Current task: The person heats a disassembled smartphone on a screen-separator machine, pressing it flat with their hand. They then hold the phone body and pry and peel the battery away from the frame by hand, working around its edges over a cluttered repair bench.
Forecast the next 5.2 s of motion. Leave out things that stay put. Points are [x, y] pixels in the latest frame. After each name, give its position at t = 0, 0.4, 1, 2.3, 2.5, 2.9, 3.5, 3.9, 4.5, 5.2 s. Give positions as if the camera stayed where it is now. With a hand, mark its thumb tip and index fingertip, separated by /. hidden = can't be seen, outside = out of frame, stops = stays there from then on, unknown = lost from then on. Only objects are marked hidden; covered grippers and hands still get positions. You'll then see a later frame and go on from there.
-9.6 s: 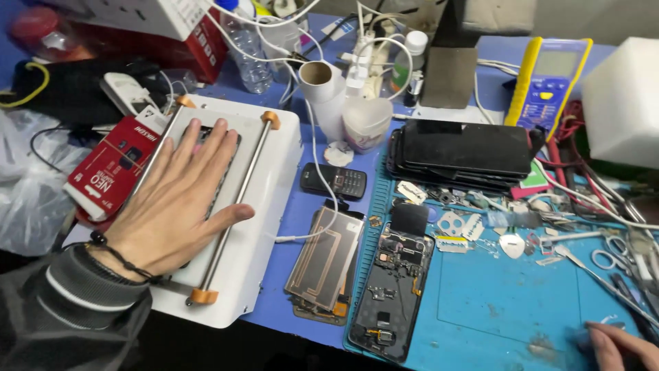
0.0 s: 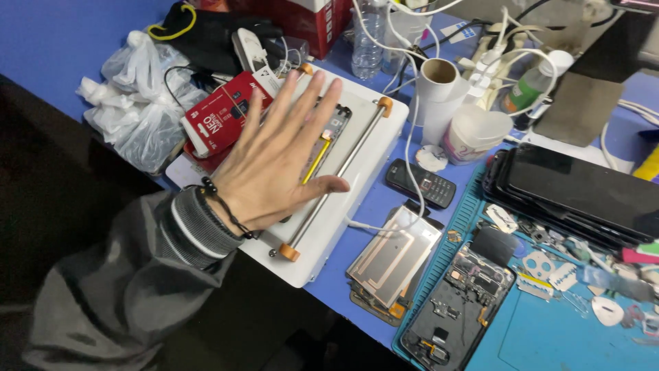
opened smartphone with yellow-edged battery: [315, 155] [320, 168] [294, 167] [305, 173] [307, 172] [317, 159] [552, 331] outside outside outside
left hand: [346, 186]/[334, 88] [341, 164]/[316, 124] [318, 171]/[270, 153] [327, 179]/[283, 154] [329, 178]/[286, 152] [333, 173]/[289, 129] [524, 368]/[535, 267] outside outside [516, 317]/[629, 335]

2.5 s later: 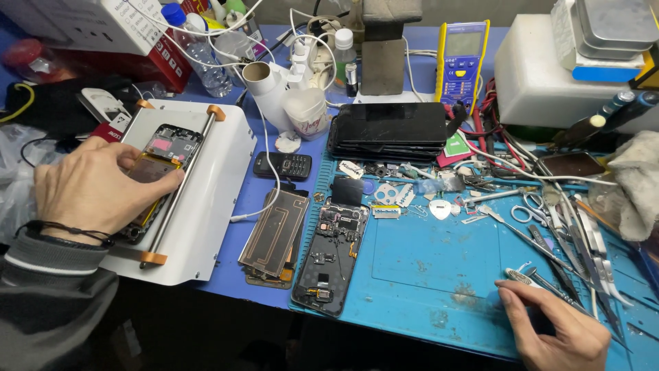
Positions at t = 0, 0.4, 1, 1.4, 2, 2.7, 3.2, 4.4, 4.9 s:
opened smartphone with yellow-edged battery: [157, 180] [158, 165] [289, 214] [444, 245] [443, 265] [412, 258] [419, 257] [423, 257] [427, 259]
thin blue plastic pry pick: [492, 305] [492, 300] [549, 310] [534, 300] [515, 287] [530, 278] [459, 267] stops
left hand: [180, 179]/[135, 170] [180, 174]/[124, 147] [296, 254]/[269, 174] [453, 281]/[425, 211] [444, 277]/[434, 232] [345, 234]/[430, 217] [367, 234]/[435, 218] [364, 244]/[436, 224] [362, 253]/[441, 230]
right hand: [507, 298]/[509, 285] [507, 296]/[508, 283] [521, 301]/[517, 281] [444, 317]/[465, 270] [481, 278]/[467, 255] [526, 287]/[536, 272] [470, 273]/[470, 264] [471, 276]/[472, 273] [470, 273]/[467, 268]

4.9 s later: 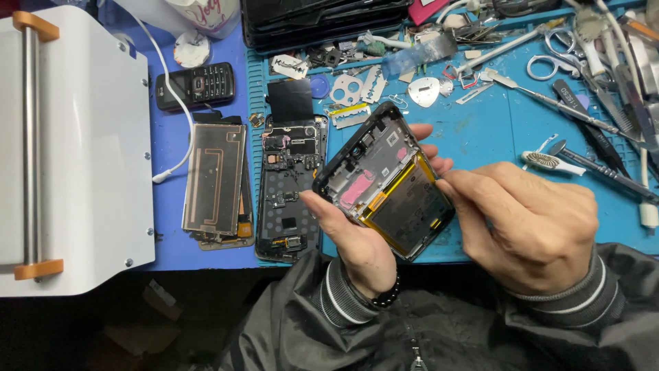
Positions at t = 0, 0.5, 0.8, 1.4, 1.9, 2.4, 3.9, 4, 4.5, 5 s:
thin blue plastic pry pick: [438, 176] [440, 179] [441, 180] [438, 172] [443, 173] [435, 171] [431, 155] [430, 155] [429, 153] hidden
left hand: [293, 202]/[404, 129] [293, 182]/[394, 117] [288, 190]/[376, 92] [287, 182]/[389, 93] [286, 172]/[381, 89] [288, 169]/[381, 89] [293, 173]/[394, 93] stops
right hand: [454, 179]/[448, 176] [448, 184]/[451, 164] [455, 189]/[451, 185] [451, 177]/[441, 169] [455, 180]/[456, 153] [448, 178]/[445, 173] [444, 164]/[435, 155] [442, 162]/[430, 150] [441, 159]/[434, 152] [445, 173]/[436, 172]

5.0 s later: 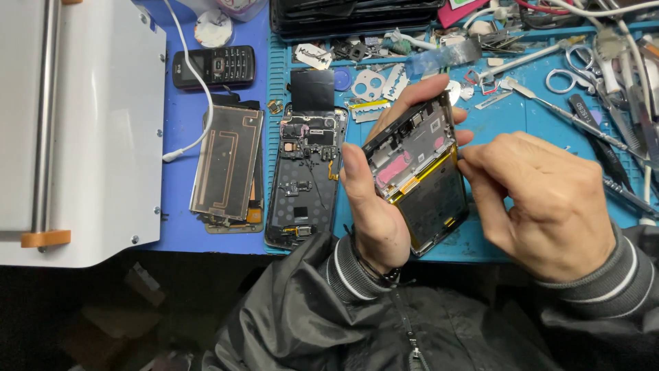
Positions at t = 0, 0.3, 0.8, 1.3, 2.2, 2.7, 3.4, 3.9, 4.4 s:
opened smartphone with yellow-edged battery: [420, 174] [422, 174] [425, 174] [420, 193] [421, 192] [412, 174] [423, 180] [425, 181] [420, 180]
left hand: [340, 150]/[437, 83] [345, 149]/[438, 83] [352, 150]/[450, 85] [336, 151]/[437, 80] [338, 150]/[434, 84] [337, 152]/[427, 83] [344, 146]/[429, 86] [347, 145]/[433, 85] [339, 143]/[422, 87]
right hand: [473, 169]/[467, 166] [477, 180]/[467, 168] [481, 190]/[473, 182] [475, 203]/[467, 189] [476, 213]/[468, 202] [477, 213]/[470, 208] [483, 207]/[473, 207] [483, 209]/[475, 205] [480, 208]/[483, 215]

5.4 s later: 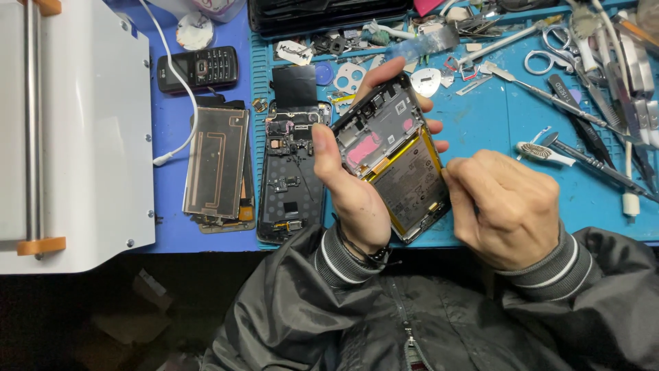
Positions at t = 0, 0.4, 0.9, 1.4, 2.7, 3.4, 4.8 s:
left hand: [313, 126]/[396, 62] [313, 125]/[396, 61] [308, 122]/[390, 60] [306, 128]/[392, 62] [305, 120]/[390, 52] stops
right hand: [458, 176]/[451, 177] [458, 180]/[455, 179] [457, 180]/[457, 184] [451, 172]/[445, 171] [456, 181]/[447, 175] [448, 170]/[438, 165] [457, 179]/[450, 173]

